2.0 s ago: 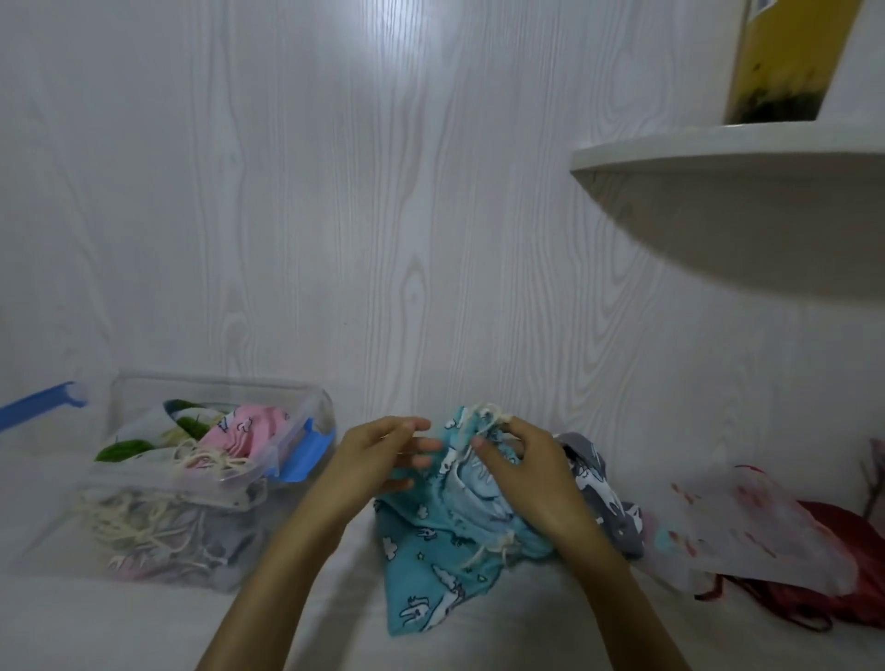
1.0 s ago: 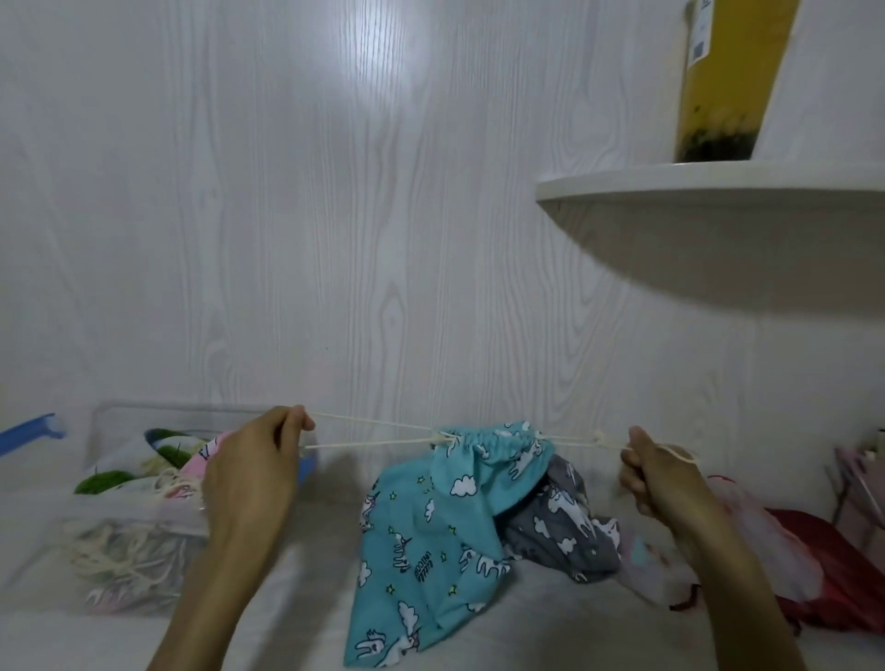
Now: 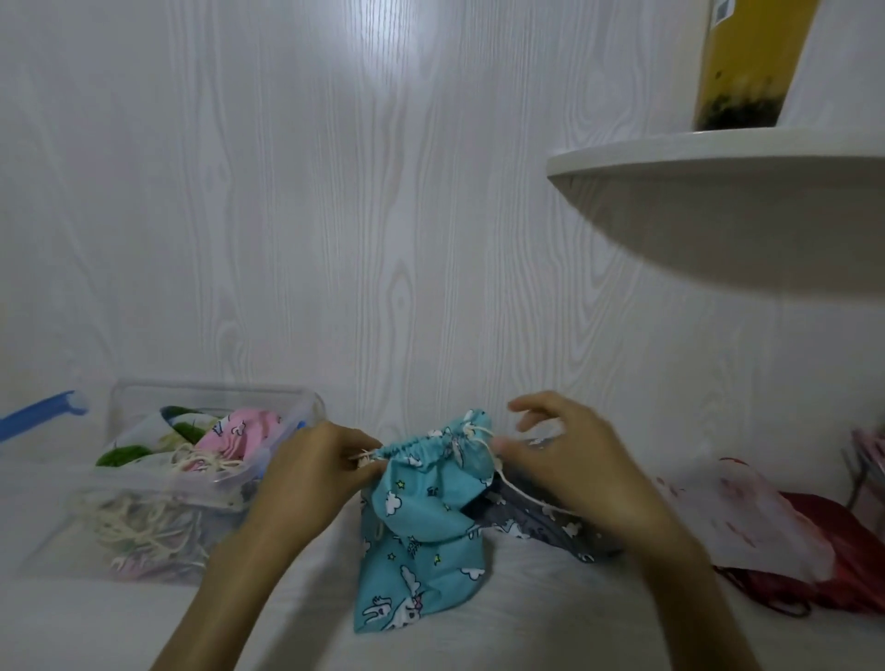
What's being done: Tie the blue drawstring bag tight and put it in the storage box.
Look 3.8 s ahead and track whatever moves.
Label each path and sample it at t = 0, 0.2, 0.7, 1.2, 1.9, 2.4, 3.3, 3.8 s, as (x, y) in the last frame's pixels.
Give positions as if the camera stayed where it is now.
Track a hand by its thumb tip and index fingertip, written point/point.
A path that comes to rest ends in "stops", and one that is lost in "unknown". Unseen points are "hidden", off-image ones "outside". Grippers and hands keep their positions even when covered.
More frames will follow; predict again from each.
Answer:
blue patterned drawstring bag: (422, 523) (422, 532) (431, 527) (429, 529) (432, 539) (416, 531) (393, 533) (407, 563)
left hand: (388, 461)/(394, 453) (386, 474)/(395, 456) (401, 464)/(394, 476) (343, 418)/(325, 453) (414, 452)/(416, 479) (394, 411)/(421, 419) (363, 399)/(390, 402) (448, 498)/(468, 512)
right hand: (492, 436)/(503, 404) (469, 454)/(474, 440) (528, 438)/(537, 447) (561, 477)/(563, 441) (471, 454)/(476, 455) (454, 450)/(467, 455) (408, 475)/(404, 498) (483, 439)/(508, 494)

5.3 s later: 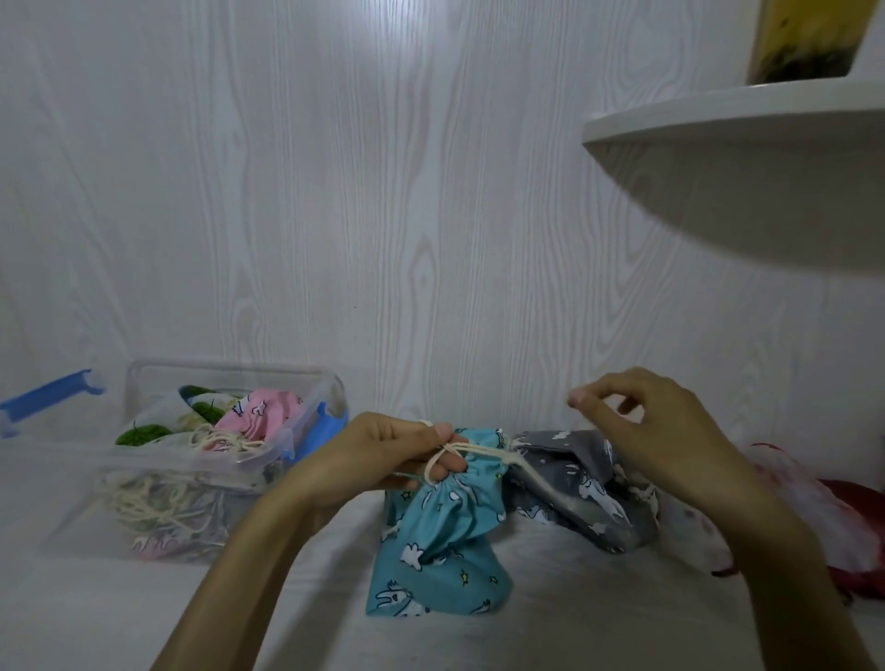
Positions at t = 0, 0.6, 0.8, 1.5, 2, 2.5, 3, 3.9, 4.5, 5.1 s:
blue patterned drawstring bag: (440, 533) (440, 534) (440, 534) (440, 538) (431, 531) (422, 534) (425, 529) (428, 524) (427, 525) (425, 514)
left hand: (453, 428)/(470, 456) (460, 453)/(465, 436) (459, 459)/(465, 439) (461, 458)/(460, 435) (461, 423)/(456, 411) (459, 418)/(460, 402) (467, 417)/(472, 395) (458, 404)/(459, 393) (453, 410)/(456, 395) (425, 383)/(443, 389)
right hand: (565, 391)/(561, 410) (465, 468)/(459, 472) (473, 447)/(456, 429) (455, 440)/(451, 459) (477, 410)/(454, 437) (466, 432)/(452, 433) (500, 410)/(505, 417) (574, 370)/(578, 376) (477, 426)/(463, 419) (517, 406)/(511, 411)

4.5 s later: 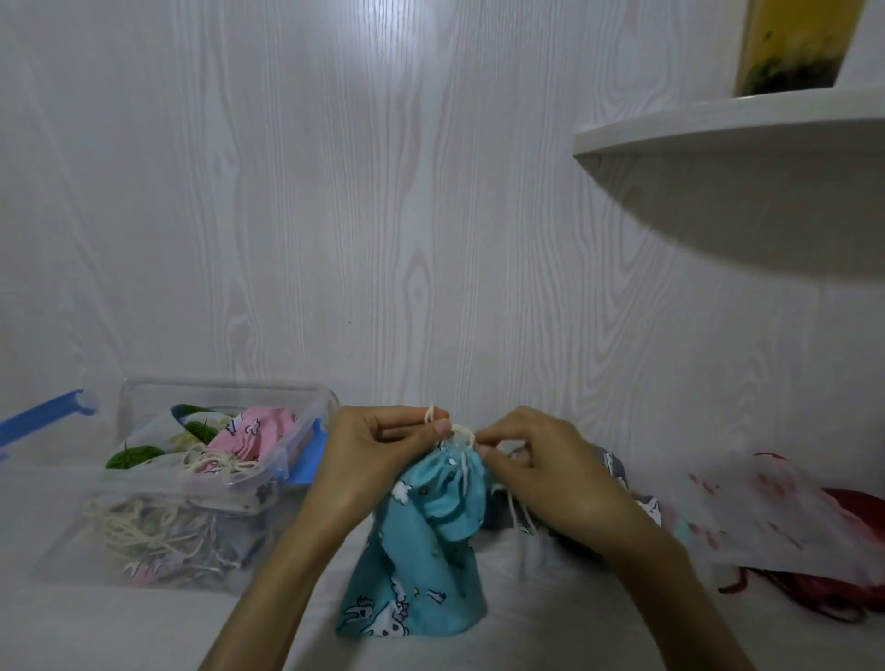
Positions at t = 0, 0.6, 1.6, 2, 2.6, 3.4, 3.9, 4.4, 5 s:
blue patterned drawstring bag: (422, 546) (420, 535) (417, 555) (416, 552) (417, 554) (435, 576) (424, 566) (424, 563) (417, 550)
left hand: (447, 426)/(450, 411) (418, 399)/(437, 405) (430, 415)/(445, 423) (412, 411)/(438, 424) (455, 431)/(475, 442) (501, 488)/(515, 541) (471, 456)/(497, 495) (458, 444)/(479, 474) (461, 460)/(471, 444)
right hand: (471, 442)/(458, 435) (512, 420)/(507, 425) (420, 489)/(473, 480) (434, 496)/(456, 493) (506, 421)/(504, 474) (523, 437)/(504, 424) (487, 443)/(491, 457) (528, 414)/(545, 410) (481, 500)/(482, 498)

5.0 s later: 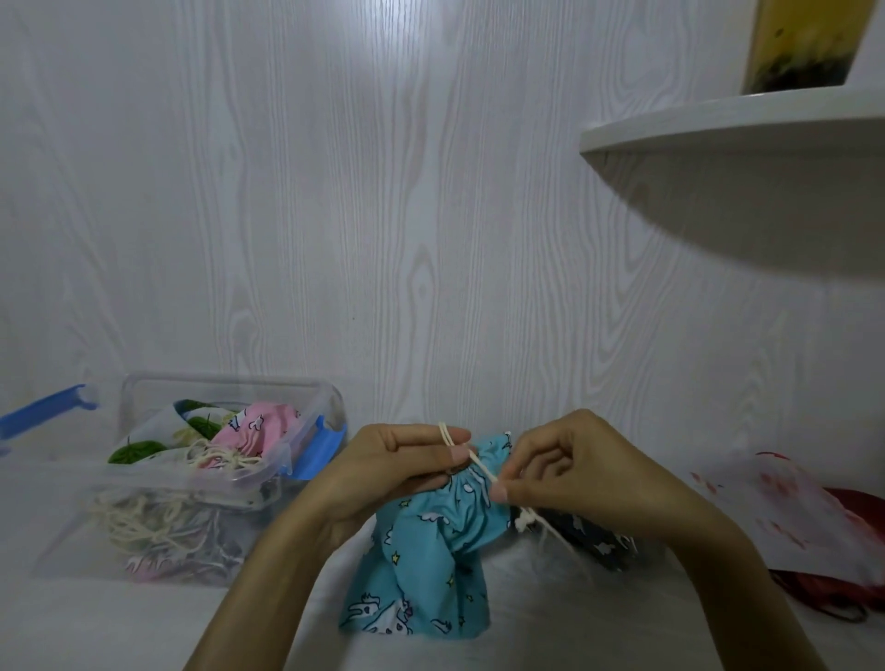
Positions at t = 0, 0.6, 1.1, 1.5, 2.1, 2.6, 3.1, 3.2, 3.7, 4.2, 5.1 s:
blue patterned drawstring bag: (423, 546) (421, 552) (430, 550) (436, 529) (422, 530) (420, 550) (407, 566) (412, 558) (409, 540) (393, 448) (233, 426)
left hand: (467, 457)/(476, 442) (469, 477)/(466, 462) (482, 432)/(467, 423) (466, 418)/(469, 403) (455, 412)/(453, 414) (434, 460)/(401, 446) (388, 611)/(403, 537) (391, 616)/(402, 527) (392, 565)/(389, 530) (345, 478)/(357, 433) (201, 445)/(236, 417)
right hand: (488, 497)/(488, 495) (467, 471)/(464, 469) (482, 429)/(473, 439) (518, 398)/(516, 401) (524, 390)/(534, 419) (475, 487)/(471, 480) (406, 634)/(388, 552) (422, 586)/(412, 543) (415, 555)/(409, 507) (427, 445)/(404, 413) (277, 424)/(256, 416)

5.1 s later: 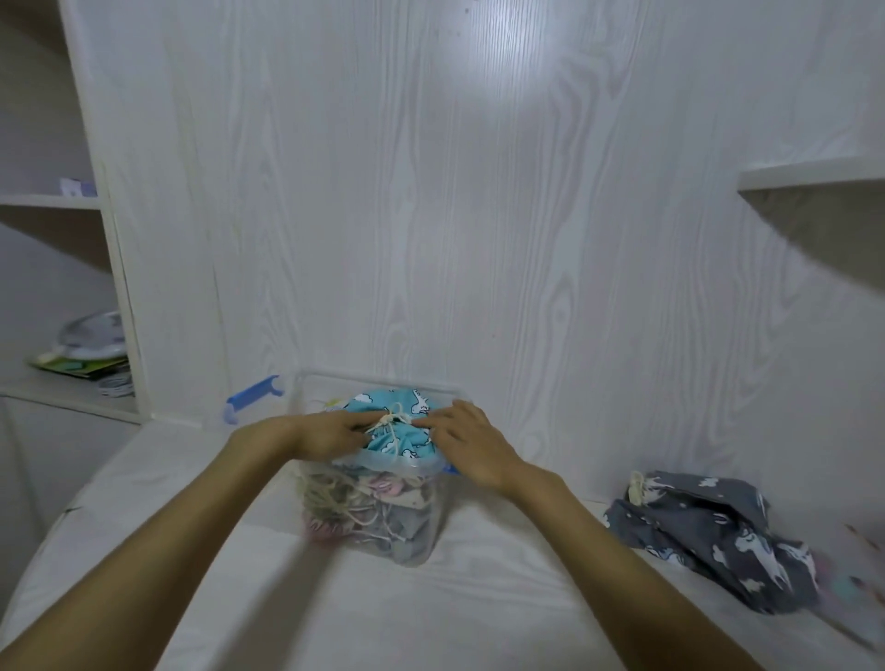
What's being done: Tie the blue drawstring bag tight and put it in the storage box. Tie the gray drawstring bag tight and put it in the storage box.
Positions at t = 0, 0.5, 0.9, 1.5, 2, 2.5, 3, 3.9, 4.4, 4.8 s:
gray patterned drawstring bag: (712, 537) (712, 537) (712, 537) (713, 522) (708, 492) (726, 594) (711, 599) (699, 570) (703, 540) (691, 549)
left hand: (374, 435)/(394, 415) (361, 407)/(369, 373) (565, 456)/(583, 452) (628, 471)/(641, 481) (591, 350)/(557, 369) (660, 474)/(661, 471) (668, 522)/(637, 434) (622, 480)/(626, 478) (584, 420)/(589, 442) (578, 431)/(568, 450)
right hand: (432, 424)/(410, 415) (467, 441)/(447, 431) (677, 486)/(655, 491) (712, 509)/(685, 461) (720, 443)/(716, 444) (661, 459)/(654, 447) (649, 475)/(671, 492) (792, 470)/(781, 467) (819, 483)/(804, 477) (857, 500)/(846, 520)

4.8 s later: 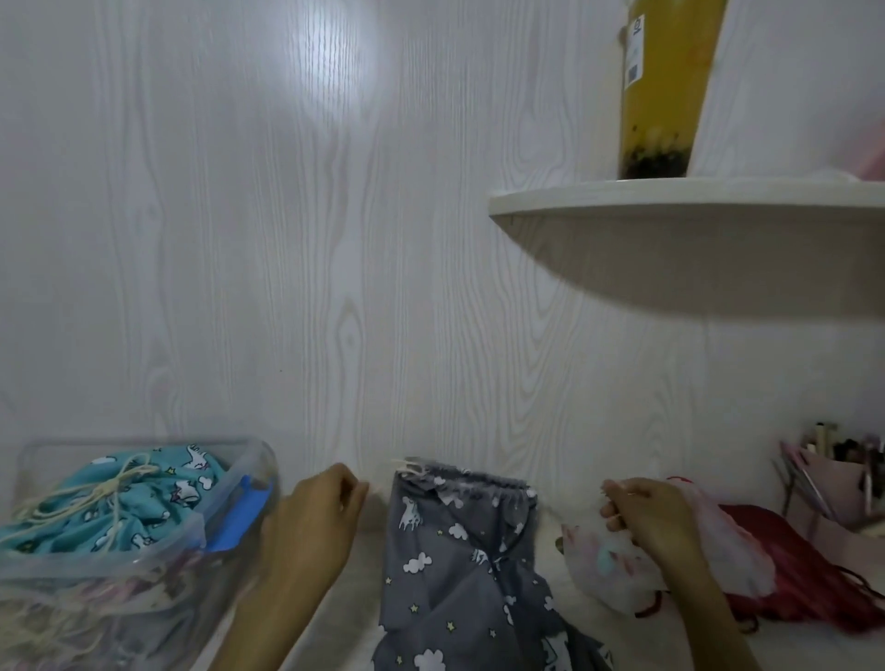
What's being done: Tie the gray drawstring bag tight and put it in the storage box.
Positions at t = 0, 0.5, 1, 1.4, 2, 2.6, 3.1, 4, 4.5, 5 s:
gray patterned drawstring bag: (463, 574) (458, 580) (474, 600) (480, 618) (497, 657) (501, 648) (490, 653) (456, 594) stops
left hand: (365, 466)/(358, 489) (358, 509)/(360, 488) (392, 503)/(372, 525) (322, 515)/(341, 543) (299, 601)/(314, 663) (435, 602)/(450, 640) (433, 589)/(449, 614) (413, 444)/(422, 454) (438, 464)/(451, 459) (420, 450)/(437, 454)
right hand: (609, 482)/(604, 502) (513, 484)/(508, 495) (518, 490)/(537, 521) (609, 507)/(618, 530) outside outside (511, 651)/(557, 658) (424, 476)/(449, 446) (432, 464)/(435, 465) (443, 465)/(457, 475)

